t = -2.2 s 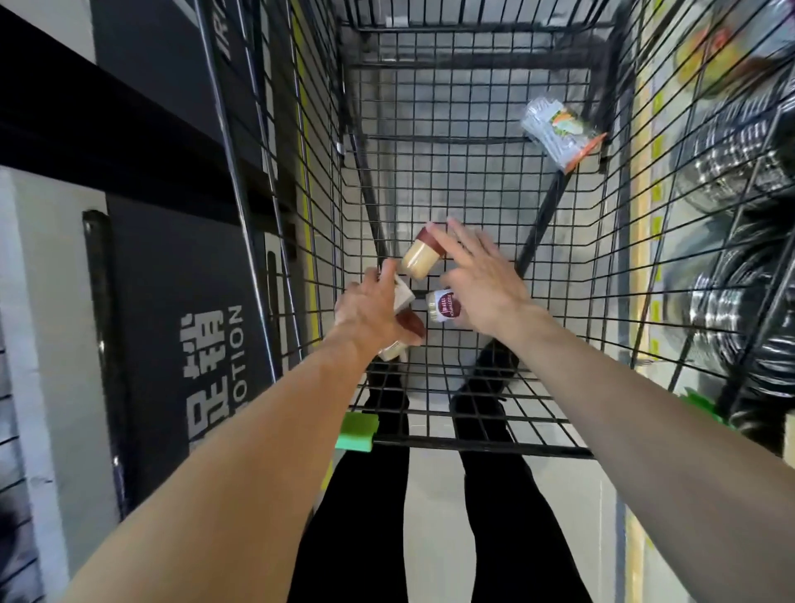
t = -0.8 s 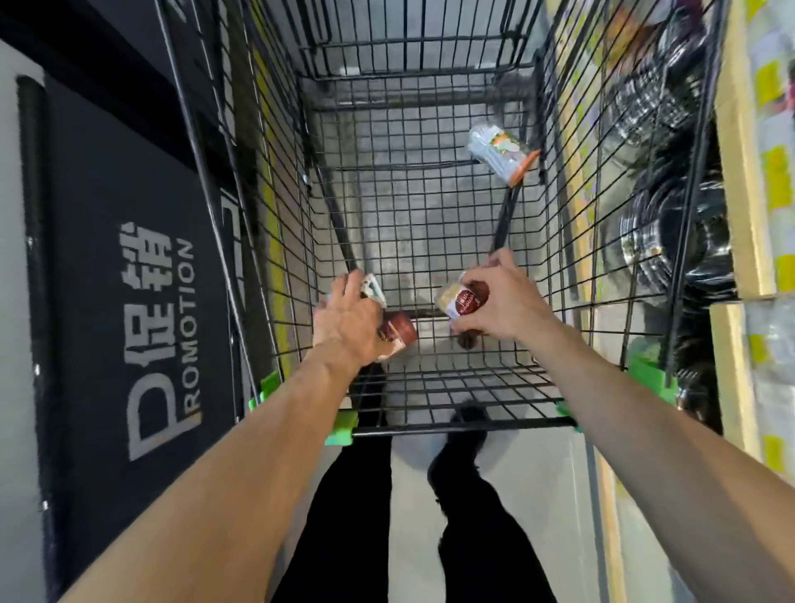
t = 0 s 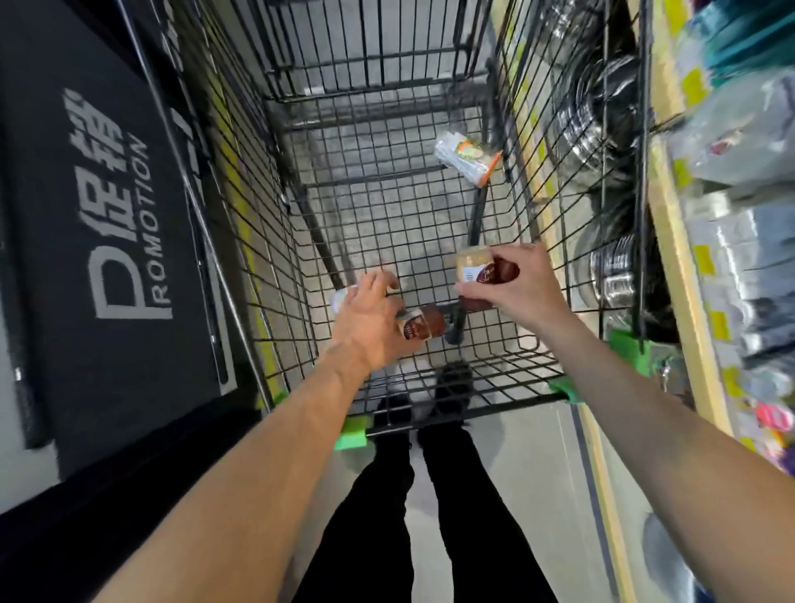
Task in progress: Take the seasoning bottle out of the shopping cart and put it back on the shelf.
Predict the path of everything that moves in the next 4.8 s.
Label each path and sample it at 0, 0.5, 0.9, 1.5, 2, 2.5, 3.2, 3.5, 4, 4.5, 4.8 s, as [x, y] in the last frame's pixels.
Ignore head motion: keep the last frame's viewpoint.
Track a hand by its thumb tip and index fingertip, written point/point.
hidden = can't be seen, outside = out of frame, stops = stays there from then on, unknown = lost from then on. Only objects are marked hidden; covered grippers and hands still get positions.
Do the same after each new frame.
small bottle with red-brown cap: [420, 324] [482, 364] outside hidden hidden hidden hidden hidden hidden hidden hidden
small bottle with red-brown cap: [484, 266] [607, 351] outside hidden hidden hidden hidden hidden hidden hidden hidden
small bottle with red-brown cap: [475, 300] [575, 395] outside hidden hidden hidden hidden hidden hidden hidden hidden
left hand: [425, 337]/[403, 320] [528, 426]/[517, 370] outside unknown
right hand: [449, 290]/[472, 259] [618, 379]/[588, 323] unknown

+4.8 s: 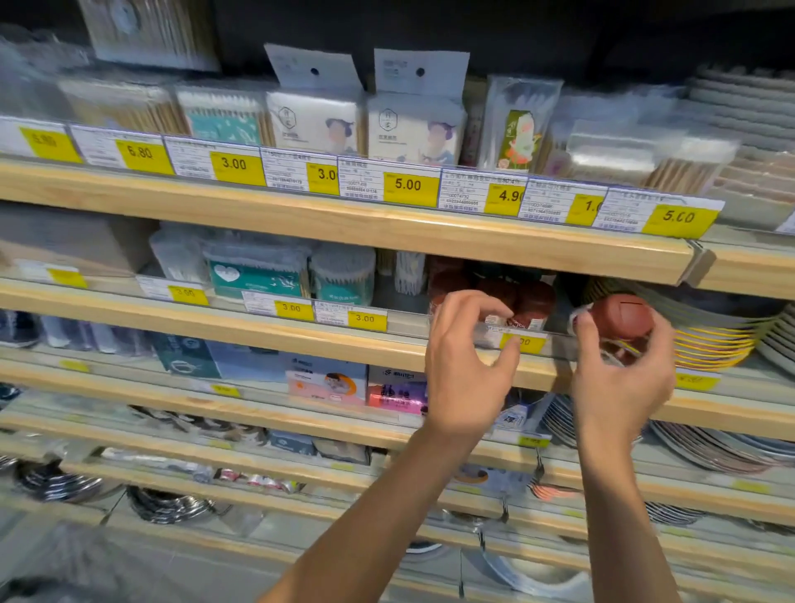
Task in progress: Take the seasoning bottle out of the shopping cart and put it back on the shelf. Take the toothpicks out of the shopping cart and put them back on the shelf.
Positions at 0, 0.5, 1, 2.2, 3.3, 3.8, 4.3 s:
small bottle with red-brown cap: [615, 323] [558, 310] hidden hidden hidden [547, 313] [547, 313]
white container with green heart label: outside outside outside outside hidden hidden [323, 320]
clear toothpick container with orange lid: outside outside outside outside hidden hidden [403, 302]
left hand: [512, 338]/[507, 317] [445, 308]/[428, 276] [232, 387]/[230, 379] outside unknown
right hand: [589, 311]/[622, 312] [539, 308]/[579, 332] [259, 380]/[263, 380] outside unknown

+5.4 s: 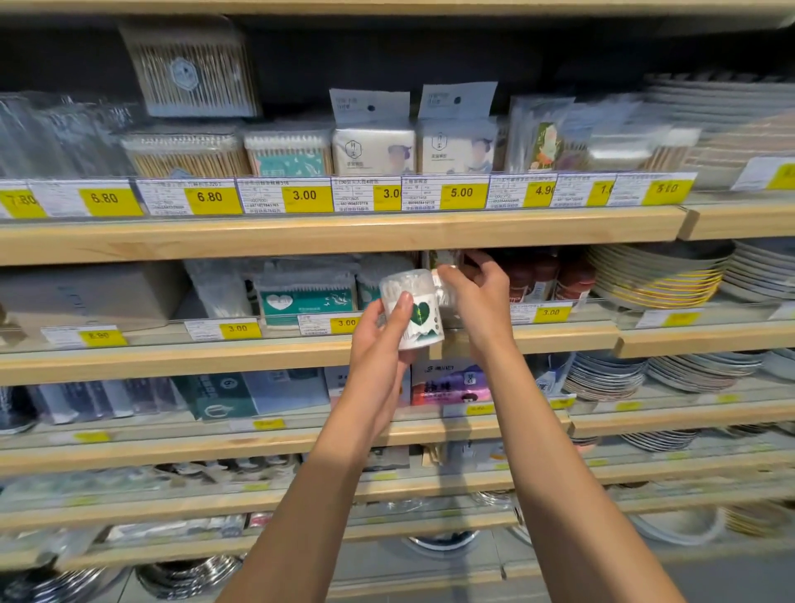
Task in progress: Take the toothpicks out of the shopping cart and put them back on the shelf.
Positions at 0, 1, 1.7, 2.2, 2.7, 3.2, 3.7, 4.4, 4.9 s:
white container with green heart label: [412, 308] [404, 319] [185, 305] [168, 289] [196, 288] [194, 285] [206, 296] [185, 297] [174, 298]
clear toothpick container with orange lid: [450, 281] [432, 271] [435, 278] stops
clear box of white picks: [221, 288] [221, 288] hidden hidden [223, 289] [226, 291] [220, 289] [211, 292] [191, 289]
left hand: [415, 295]/[410, 293] [405, 309]/[397, 302] [205, 301]/[154, 297] [181, 289]/[137, 274] [181, 298]/[168, 298] [211, 301]/[198, 301] [195, 293]/[186, 280] [181, 310]/[166, 293] [193, 312]/[176, 271]
right hand: [445, 265]/[460, 261] [433, 291]/[446, 296] [331, 334]/[327, 316] [203, 299]/[218, 286] [228, 294]/[248, 298] [242, 295]/[256, 284] [220, 287]/[240, 271] [208, 302]/[224, 279] [209, 317]/[242, 275]

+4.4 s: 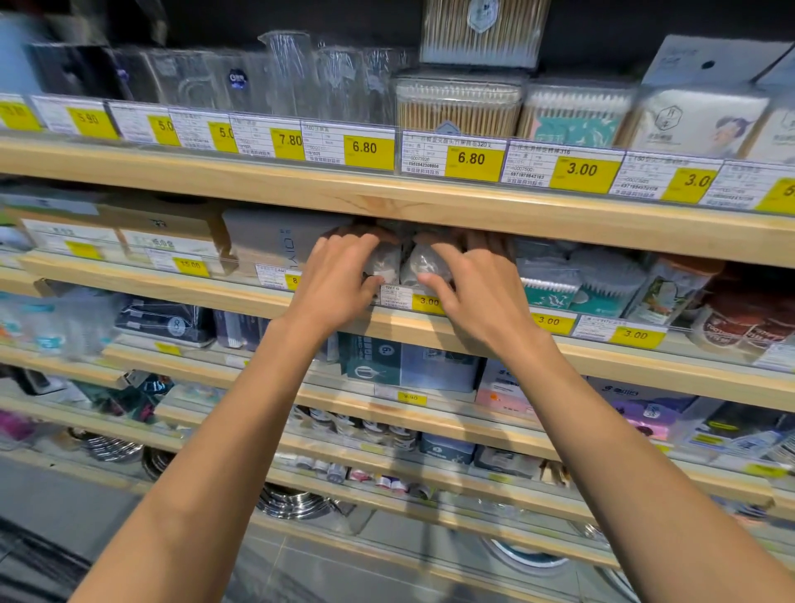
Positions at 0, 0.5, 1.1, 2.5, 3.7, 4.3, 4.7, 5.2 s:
small bottle with red-brown cap: [770, 327] [770, 327] [770, 327] hidden hidden hidden [773, 326] outside
left hand: [383, 272]/[372, 252] [415, 279]/[394, 232] [433, 253]/[392, 267] outside outside [763, 332]/[750, 298] [751, 313]/[740, 290] [700, 386]/[710, 362]
right hand: [420, 271]/[432, 248] [427, 288]/[462, 248] [426, 272]/[462, 263] outside outside outside outside outside/[766, 353]

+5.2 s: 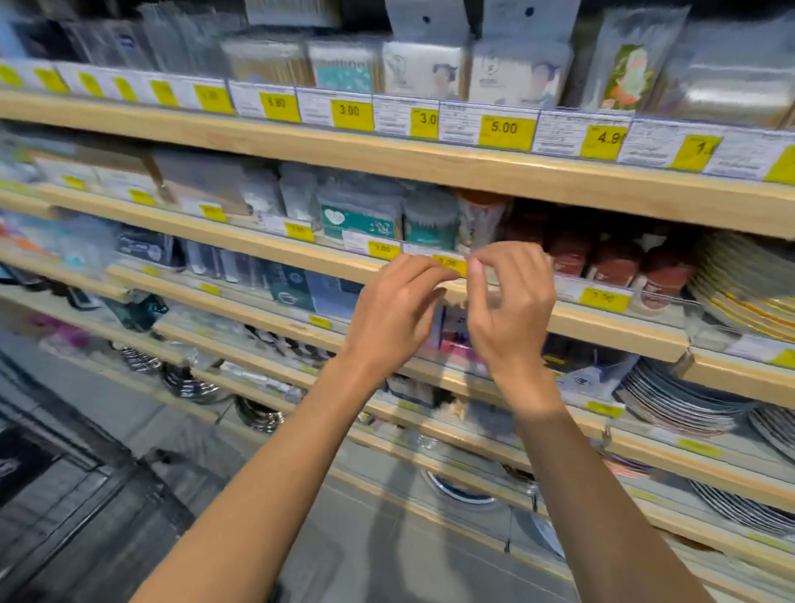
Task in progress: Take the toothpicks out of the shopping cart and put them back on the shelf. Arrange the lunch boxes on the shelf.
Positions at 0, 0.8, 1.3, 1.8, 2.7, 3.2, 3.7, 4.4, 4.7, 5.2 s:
black wire shopping cart: [68, 485] outside outside outside outside outside outside stops
left hand: [437, 290]/[451, 273] outside outside outside outside outside outside outside outside outside
right hand: [484, 256]/[476, 264] [114, 540]/[132, 541] [131, 500]/[133, 500] [65, 441]/[71, 444] outside outside outside outside outside outside

